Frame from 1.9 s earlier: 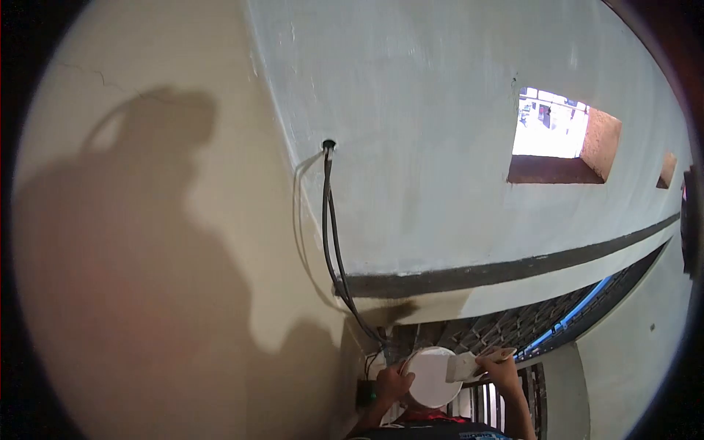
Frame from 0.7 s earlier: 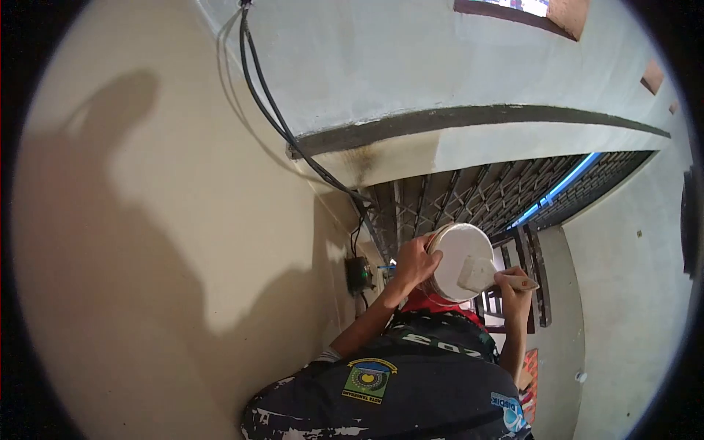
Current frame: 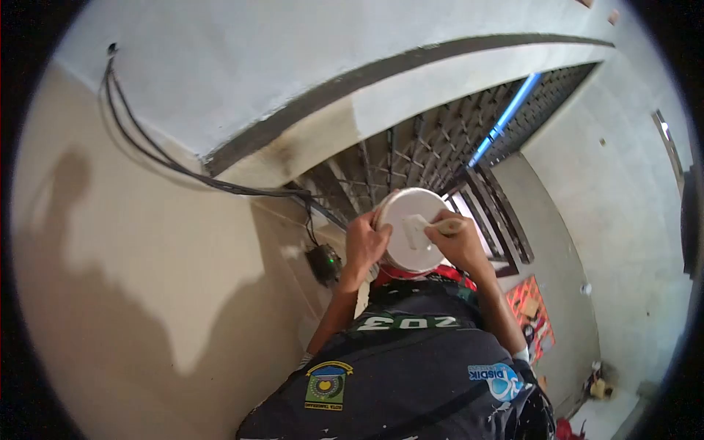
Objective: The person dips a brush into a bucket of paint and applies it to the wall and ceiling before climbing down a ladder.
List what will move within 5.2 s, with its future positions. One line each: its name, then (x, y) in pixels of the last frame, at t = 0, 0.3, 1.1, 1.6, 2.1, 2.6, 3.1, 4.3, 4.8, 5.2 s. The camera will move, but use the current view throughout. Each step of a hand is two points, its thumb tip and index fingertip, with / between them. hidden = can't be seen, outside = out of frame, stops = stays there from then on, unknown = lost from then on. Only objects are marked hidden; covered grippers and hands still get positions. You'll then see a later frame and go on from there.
white paint bucket: (414, 231) (411, 229) (413, 230) (415, 231) (405, 219) (410, 220) (413, 226) (398, 220) (369, 228) (359, 238)
wide paintbrush: (429, 229) (410, 227) (399, 225) (402, 219) (437, 211) (417, 219) (406, 221) (438, 208) (386, 157) (359, 145)
left hand: (389, 225)/(386, 214) (384, 224)/(383, 213) (385, 222)/(382, 219) (388, 224)/(382, 222) (374, 218)/(371, 214) (379, 219)/(378, 212) (384, 221)/(381, 212) (368, 220)/(362, 221) (345, 232)/(340, 232) (343, 250)/(338, 247)
right hand: (432, 226)/(436, 227) (411, 232)/(411, 225) (397, 231)/(397, 222) (396, 220)/(403, 213) (442, 208)/(444, 209) (416, 220)/(422, 215) (406, 223)/(410, 218) (457, 209)/(450, 208) (401, 161)/(399, 160) (363, 148)/(363, 154)

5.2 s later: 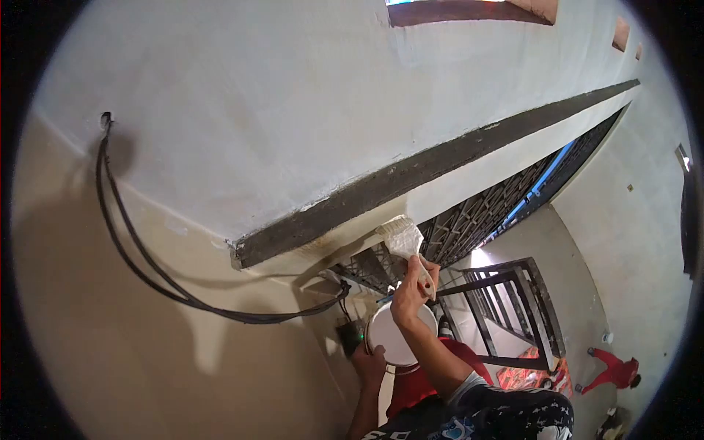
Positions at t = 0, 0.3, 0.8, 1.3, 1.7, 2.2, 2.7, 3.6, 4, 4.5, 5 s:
wide paintbrush: (410, 250) (412, 236) (412, 243) (414, 251) (419, 229) (422, 226) (423, 239) (428, 228) (412, 259) (422, 245) (423, 261)
right hand: (415, 255)/(414, 258) (422, 250)/(420, 252) (418, 249)/(418, 254) (423, 255)/(422, 257) (429, 244)/(427, 246) (433, 237)/(431, 237) (435, 247)/(433, 251) (441, 240)/(437, 239) (423, 262)/(420, 265) (429, 251)/(426, 253) (431, 260)/(429, 265)

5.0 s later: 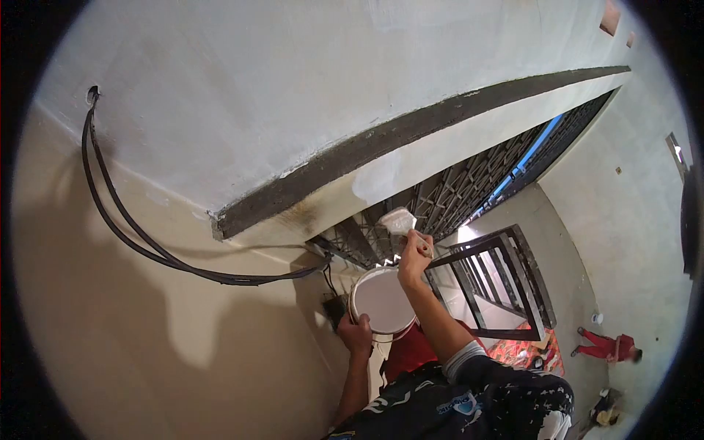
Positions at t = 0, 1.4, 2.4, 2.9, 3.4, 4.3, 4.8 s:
white paint bucket: (384, 301) (384, 301) (383, 300) (379, 304) (383, 305) (393, 309) (402, 309)
wide paintbrush: (406, 228) (435, 191) (412, 199) (377, 220) (367, 214) (353, 216) (360, 216)
left hand: (363, 314)/(359, 308) (363, 313)/(358, 307) (362, 311)/(356, 305) (363, 315)/(356, 312) (365, 317)/(359, 315) (372, 316)/(368, 318) (380, 315)/(376, 316)
right hand: (414, 226)/(412, 232) (451, 197)/(448, 201) (422, 203)/(422, 207) (381, 220)/(382, 225) (372, 223)/(374, 228) (367, 232)/(357, 230) (370, 220)/(362, 221)

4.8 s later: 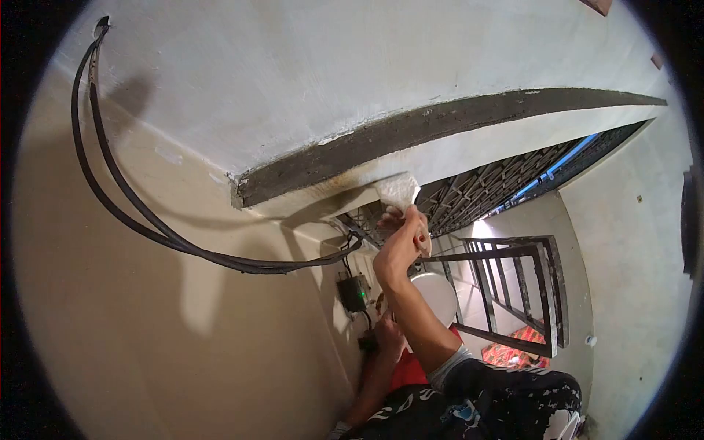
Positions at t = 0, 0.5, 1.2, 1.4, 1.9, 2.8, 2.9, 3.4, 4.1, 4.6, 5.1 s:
wide paintbrush: (404, 200) (405, 208) (409, 214) (415, 189) (420, 214) (411, 221) (411, 218) (410, 221) (410, 205) (395, 207) (391, 206)
right hand: (414, 207)/(404, 206) (418, 221)/(408, 220) (421, 221)/(412, 221) (427, 196)/(414, 198) (433, 221)/(423, 223) (419, 226)/(410, 231) (419, 218)/(409, 224) (418, 222)/(412, 229) (420, 206)/(411, 210) (403, 210)/(397, 211) (401, 204)/(395, 205)

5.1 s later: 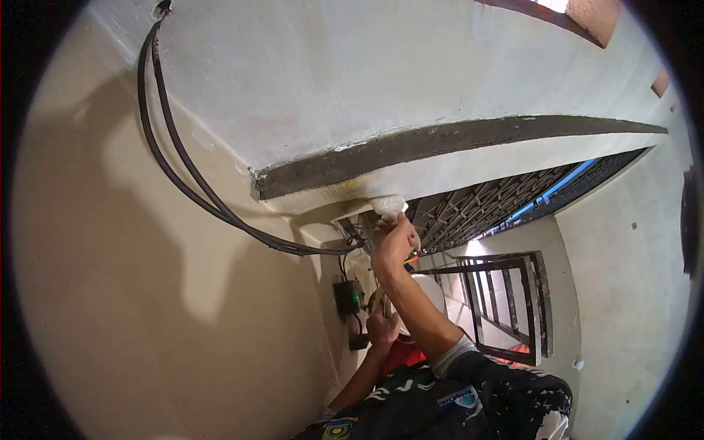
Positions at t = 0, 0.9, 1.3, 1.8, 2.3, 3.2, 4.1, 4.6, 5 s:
wide paintbrush: (393, 212) (395, 215) (392, 219) (401, 234) (378, 212) (399, 209) (385, 214) (393, 219) (399, 188)
right hand: (403, 211)/(397, 212) (404, 212)/(399, 213) (398, 218)/(393, 220) (404, 241)/(406, 234) (396, 218)/(390, 209) (403, 215)/(403, 204) (395, 220)/(396, 213) (409, 226)/(407, 217) (420, 207)/(409, 192)

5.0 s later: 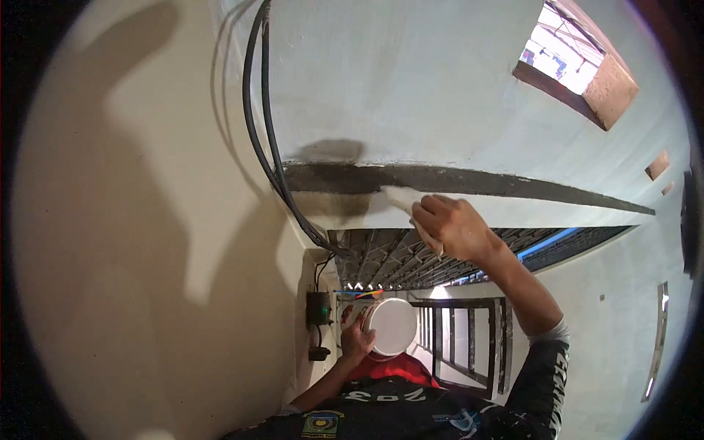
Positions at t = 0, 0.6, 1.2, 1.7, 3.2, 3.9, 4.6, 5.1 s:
white paint bucket: (386, 327) (385, 325) (384, 327) (386, 326) (370, 319) (400, 319) (411, 331) (417, 334)
wide paintbrush: (411, 209) (403, 198) (386, 207) (384, 210) (510, 275) stops
left hand: (374, 328)/(367, 306) (372, 329)/(366, 309) (373, 329)/(364, 315) (371, 328)/(367, 307) (348, 309)/(348, 307) (375, 313)/(370, 307) (391, 329)/(392, 326) (401, 332)/(400, 328)
right hand: (425, 229)/(420, 214) (416, 217)/(412, 206) (400, 225)/(398, 213) (390, 221)/(394, 215) (529, 276)/(525, 285) stops

